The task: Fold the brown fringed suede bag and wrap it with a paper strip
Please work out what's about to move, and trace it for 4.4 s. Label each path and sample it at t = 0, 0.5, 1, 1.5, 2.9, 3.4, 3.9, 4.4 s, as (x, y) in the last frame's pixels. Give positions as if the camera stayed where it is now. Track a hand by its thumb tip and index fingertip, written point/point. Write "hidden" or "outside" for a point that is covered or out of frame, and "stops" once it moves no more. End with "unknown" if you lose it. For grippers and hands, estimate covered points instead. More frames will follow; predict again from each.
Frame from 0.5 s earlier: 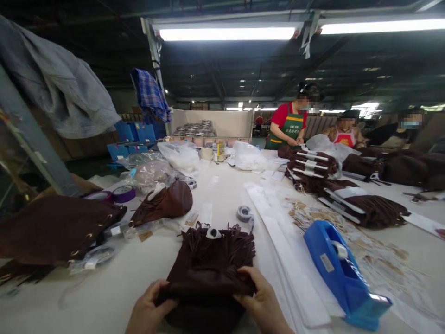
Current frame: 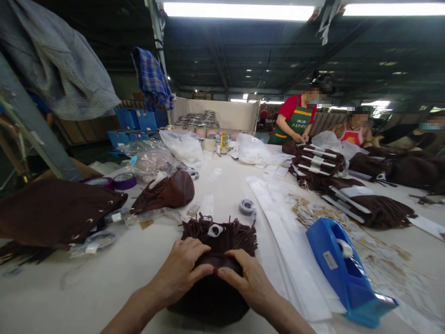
brown fringed suede bag: (214, 271) (213, 272) (211, 272) (212, 270) (222, 258) (222, 256) (217, 256) (213, 258)
left hand: (210, 267)/(212, 254) (206, 270)/(206, 265) (214, 253)/(212, 258) (207, 246)/(205, 246) (191, 260)/(177, 246) (199, 257)/(188, 239) (197, 245)/(181, 249) (184, 265)/(179, 257)
right hand: (220, 270)/(222, 257) (221, 275)/(232, 269) (217, 265)/(225, 260) (252, 276)/(255, 264) (256, 264)/(261, 265) (254, 264)/(260, 261) (242, 256)/(256, 258) (244, 269)/(250, 263)

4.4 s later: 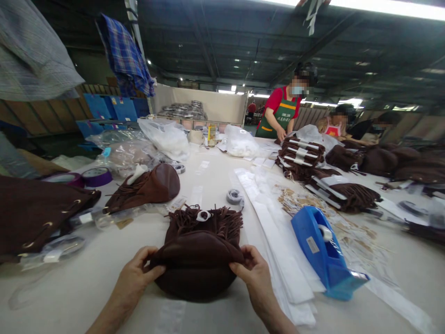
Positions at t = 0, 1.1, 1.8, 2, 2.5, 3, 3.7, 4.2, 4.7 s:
brown fringed suede bag: (199, 253) (201, 251) (200, 251) (199, 250) (203, 243) (201, 241) stops
left hand: (166, 264)/(162, 256) (163, 263)/(153, 267) (153, 265)/(157, 265) (150, 273)/(154, 271) (184, 271)/(196, 249) (197, 252)/(201, 259) (193, 271)/(205, 261) (194, 269)/(212, 258) (193, 266)/(209, 256)
right hand: (231, 262)/(238, 255) (230, 261)/(242, 268) (241, 265)/(236, 266) (243, 270)/(236, 272) (238, 264)/(233, 270) (217, 284)/(207, 281) (220, 284)/(213, 272) (233, 255)/(237, 260) (231, 251)/(241, 254)

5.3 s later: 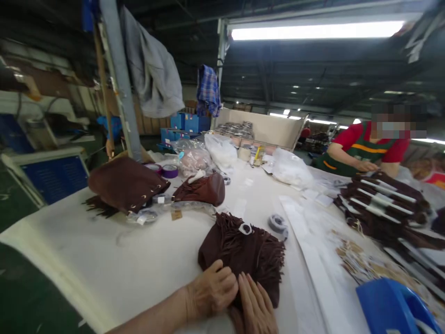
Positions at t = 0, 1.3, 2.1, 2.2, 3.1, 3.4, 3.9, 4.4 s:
left hand: (230, 287)/(238, 281) (218, 296)/(236, 287) (235, 281)/(242, 272) (223, 264)/(228, 262) (234, 237)/(228, 223) (203, 217)/(197, 219) (218, 222)/(214, 216) (228, 291)/(243, 275)
right hand: (236, 302)/(240, 277) (245, 309)/(233, 283) (244, 307)/(234, 285) (245, 307)/(235, 286) (247, 300)/(236, 285) (248, 303)/(236, 286) (247, 302)/(237, 285) (265, 304)/(256, 299)

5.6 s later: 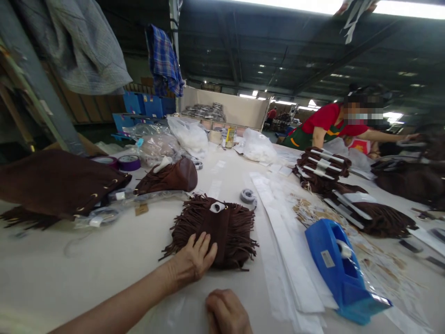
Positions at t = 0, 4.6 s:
right hand: (216, 310)/(205, 308) (225, 235)/(222, 215)

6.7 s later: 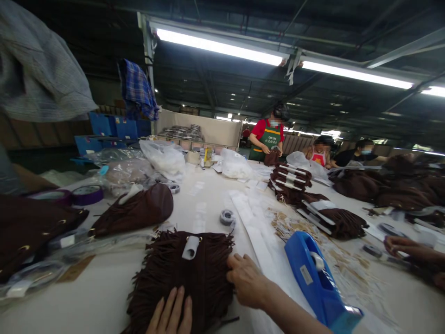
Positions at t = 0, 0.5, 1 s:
right hand: (235, 289)/(230, 291) (233, 248)/(223, 241) (234, 255)/(227, 244)

